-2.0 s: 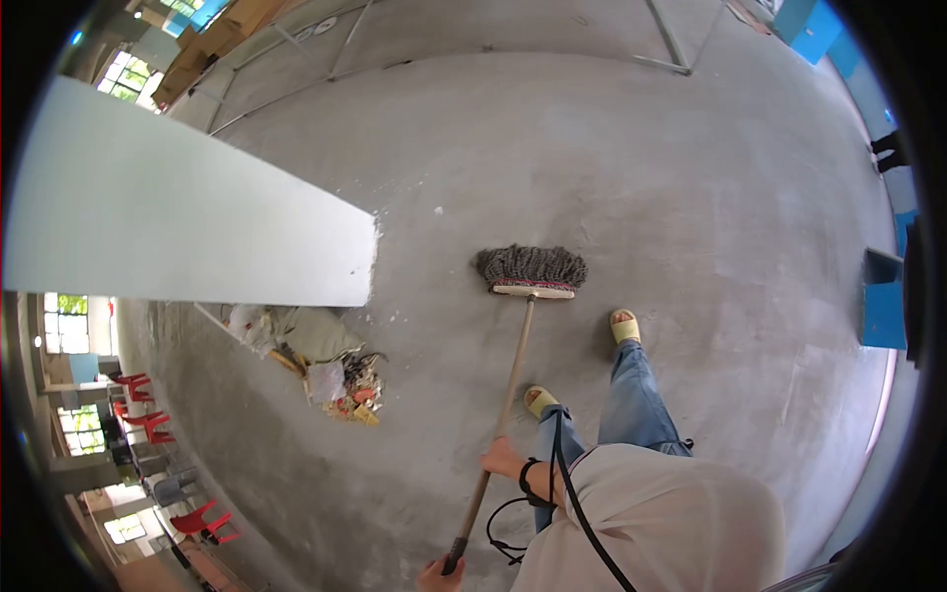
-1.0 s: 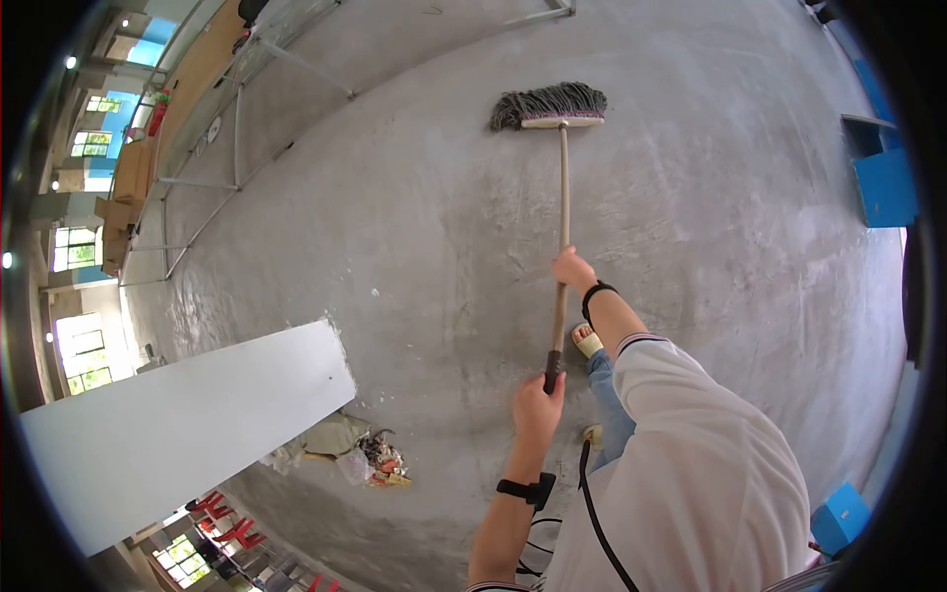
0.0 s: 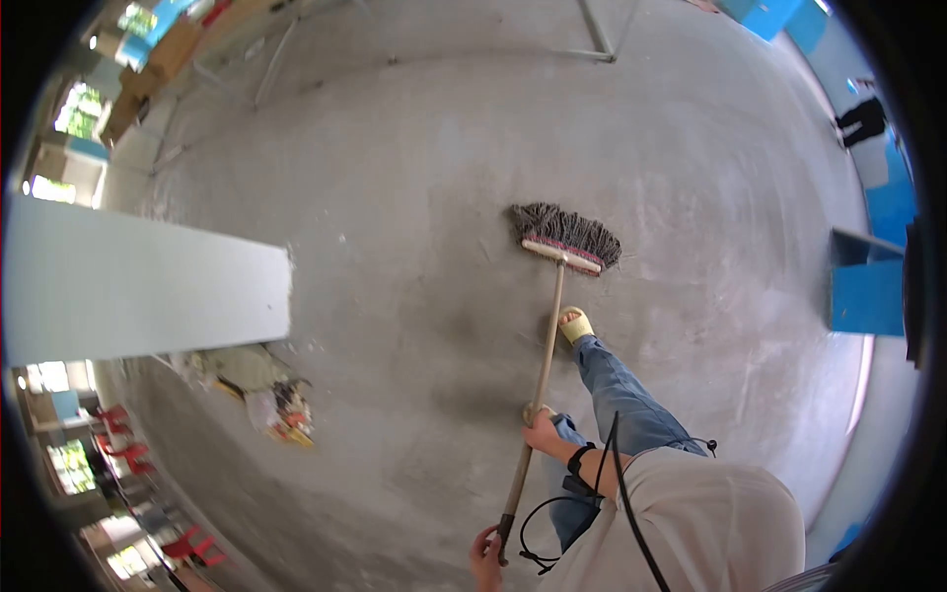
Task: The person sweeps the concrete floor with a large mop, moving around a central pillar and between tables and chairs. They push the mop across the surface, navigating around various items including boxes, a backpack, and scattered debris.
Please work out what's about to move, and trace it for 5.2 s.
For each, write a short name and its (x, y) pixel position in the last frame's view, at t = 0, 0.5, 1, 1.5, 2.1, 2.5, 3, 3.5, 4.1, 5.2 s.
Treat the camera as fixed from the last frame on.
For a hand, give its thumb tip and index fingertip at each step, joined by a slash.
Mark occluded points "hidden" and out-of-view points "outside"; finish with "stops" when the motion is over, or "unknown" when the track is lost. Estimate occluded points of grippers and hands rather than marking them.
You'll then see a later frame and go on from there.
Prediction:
string mop with wooden handle: (562, 258) (547, 145) (551, 149) (553, 208) (582, 394) (644, 366) (758, 207) (722, 128) (457, 58) (431, 103)
left hand: (499, 537)/(498, 531) (590, 345)/(593, 341) (611, 344)/(619, 345) (587, 437)/(595, 444) (538, 545)/(537, 524) (711, 482)/(706, 471) (824, 287)/(825, 286) (887, 232)/(880, 216) outside (649, 52)/(646, 58)
right hand: (526, 430)/(537, 415) (592, 273)/(604, 258) (601, 263)/(610, 249) (587, 333)/(598, 331) (544, 386)/(545, 387) (638, 380)/(629, 363) (709, 249)/(697, 247) (703, 204)/(701, 206) (524, 108)/(526, 116) (514, 190)/(520, 186)

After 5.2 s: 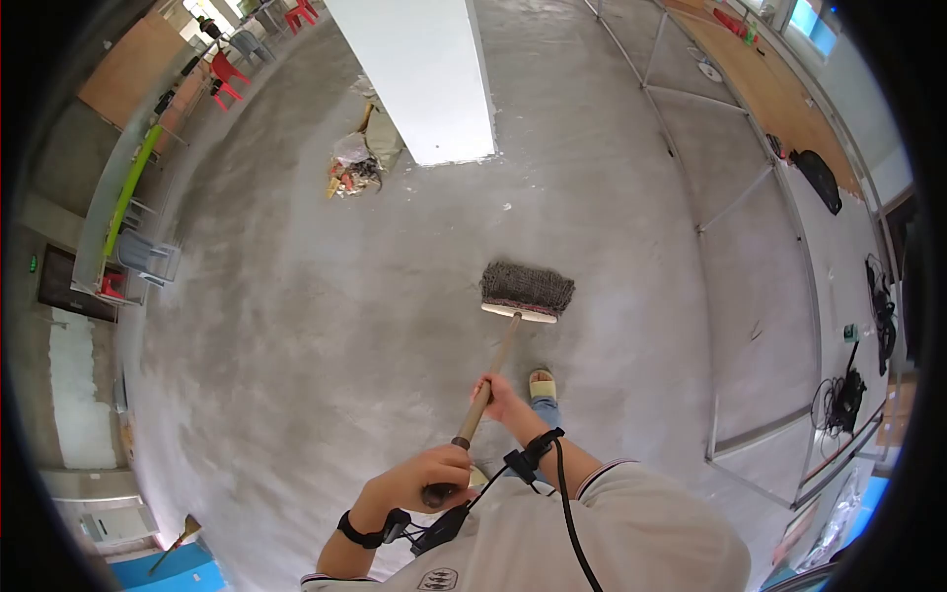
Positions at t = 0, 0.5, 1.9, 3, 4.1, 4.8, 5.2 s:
string mop with wooden handle: (519, 311) (494, 343) (529, 206) (478, 179) (584, 93) (564, 270) (569, 259)
left hand: (473, 496)/(459, 490) (391, 540)/(393, 523) (420, 405)/(416, 401) (413, 347)/(409, 346) (564, 206)/(562, 215) (590, 509)/(572, 524) (576, 519)/(556, 524)
right hand: (482, 376)/(483, 381) (448, 434)/(442, 443) (443, 338)/(442, 332) (450, 305)/(458, 306) (555, 190)/(574, 178) (555, 403)/(558, 407) (555, 396)/(561, 401)

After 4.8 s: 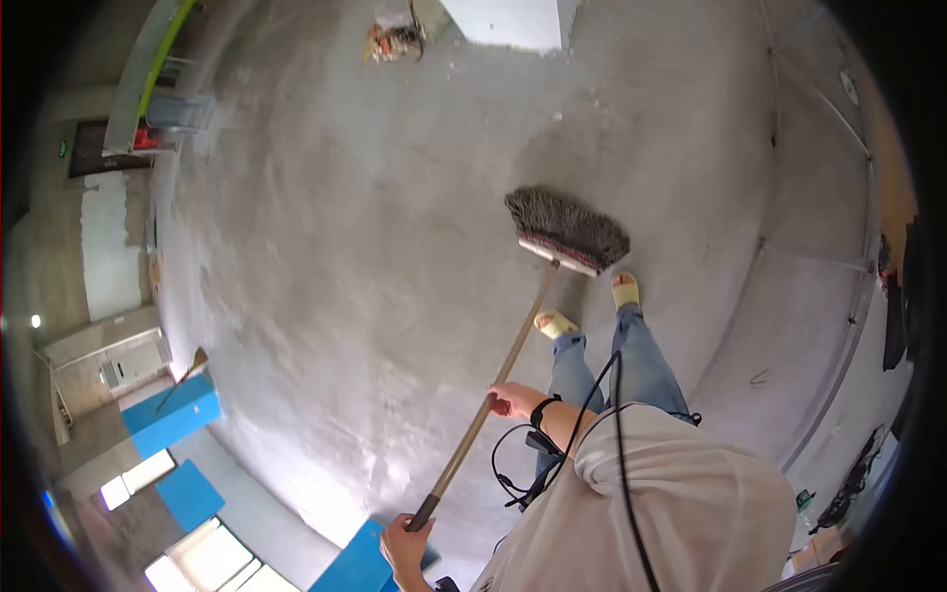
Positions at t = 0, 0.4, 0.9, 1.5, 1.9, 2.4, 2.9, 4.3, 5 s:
string mop with wooden handle: (558, 258) (578, 236) (646, 149) (775, 92) (774, 113) (735, 250) (588, 402) (786, 211) (821, 189)
left hand: (433, 523)/(416, 523) (434, 513)/(418, 508) (492, 384)/(478, 385) (697, 172)/(677, 168) (676, 281)/(662, 275) (570, 439)/(554, 428) (452, 552)/(442, 546) (697, 371)/(685, 367) (726, 340)/(715, 326)
right hand: (488, 388)/(489, 393) (491, 381)/(494, 389) (566, 270)/(562, 272) (744, 309)/(741, 304) (758, 368)/(752, 365) (657, 330)/(659, 318) (492, 469)/(497, 463) (708, 337)/(708, 318) (790, 350)/(787, 341)

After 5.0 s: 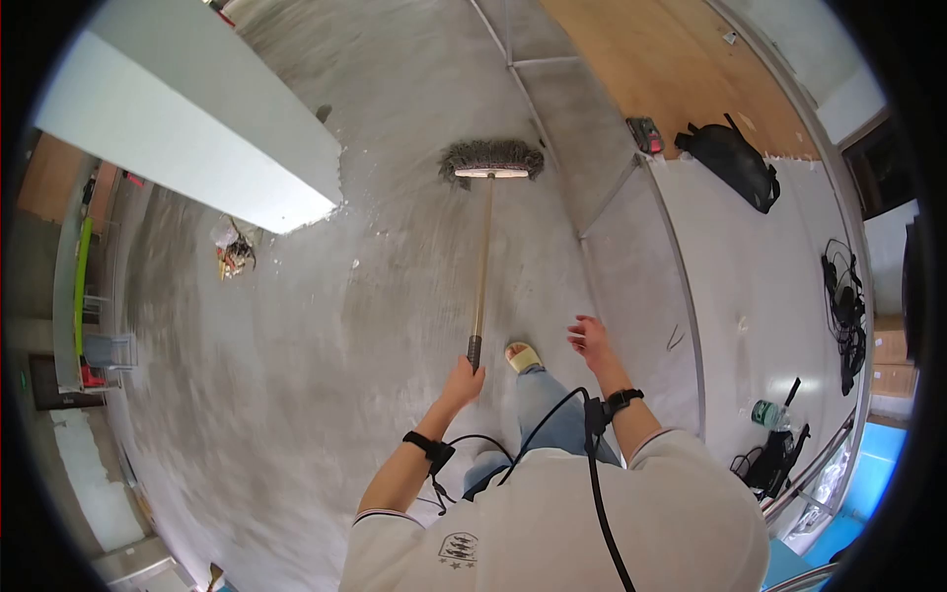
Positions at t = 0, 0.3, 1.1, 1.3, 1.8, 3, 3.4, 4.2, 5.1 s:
string mop with wooden handle: (491, 173) (481, 307) (533, 529) (537, 528) (525, 493) hidden (503, 403) (466, 361) (404, 86)
left hand: (481, 369)/(467, 365) (469, 504)/(456, 497) outside outside outside unknown
right hand: (584, 322)/(578, 316) (504, 412)/(506, 400) outside/(509, 588) outside outside/(523, 591) unknown

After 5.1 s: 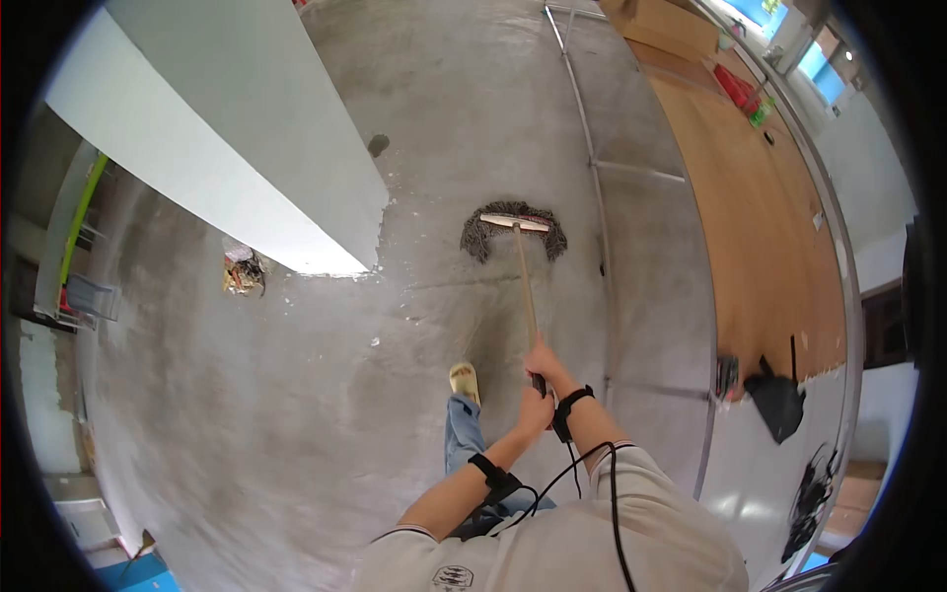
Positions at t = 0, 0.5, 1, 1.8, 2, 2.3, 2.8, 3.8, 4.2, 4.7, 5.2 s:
string mop with wooden handle: (516, 223) (504, 113) (509, 70) (427, 215) (401, 273) (393, 290) (422, 182) (475, 42) (480, 23) (494, 41) (484, 103)
left hand: (552, 393)/(541, 395) (562, 209)/(549, 204) (525, 156)/(518, 163) (355, 434)/(351, 437) (349, 528)/(345, 527) (362, 546)/(358, 548) (386, 386)/(380, 392) (484, 116)/(479, 127) (462, 88)/(460, 94) (474, 119)/(467, 131) (473, 244)/(468, 264)
right hand: (528, 360)/(540, 331) (535, 212)/(546, 197) (507, 157)/(514, 148) (382, 358)/(386, 366) (366, 443)/(373, 446) (370, 469)/(380, 471) (413, 322)/(416, 323) (577, 194)/(576, 198) (562, 112)/(558, 112) (524, 108)/(524, 114) (469, 183)/(472, 201)

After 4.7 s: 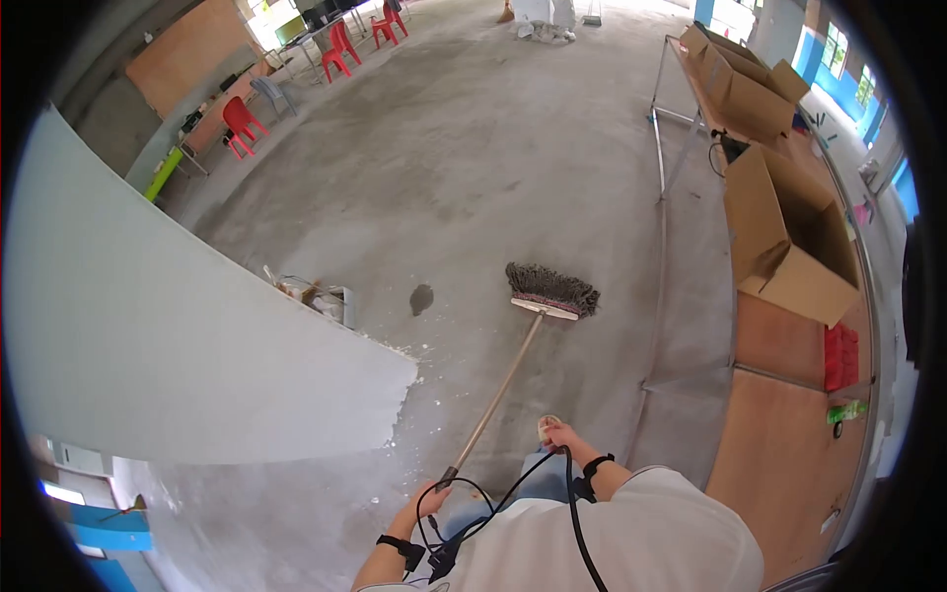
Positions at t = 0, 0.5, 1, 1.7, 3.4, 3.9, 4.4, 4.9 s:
string mop with wooden handle: (543, 309) (502, 403) (476, 389) (538, 205) (526, 237) (572, 153) (605, 123) (609, 157)
left hand: (452, 489)/(442, 496) outside outside (520, 315)/(517, 328) (406, 379)/(392, 385) (519, 250)/(507, 255) (600, 200)/(594, 206) (556, 273)/(550, 272)
right hand: (543, 431)/(541, 435) (443, 512)/(447, 516) (459, 517)/(478, 495) (644, 363)/(644, 357) (468, 329)/(467, 331) (569, 228)/(568, 225) (673, 323)/(673, 324) (625, 298)/(622, 298)

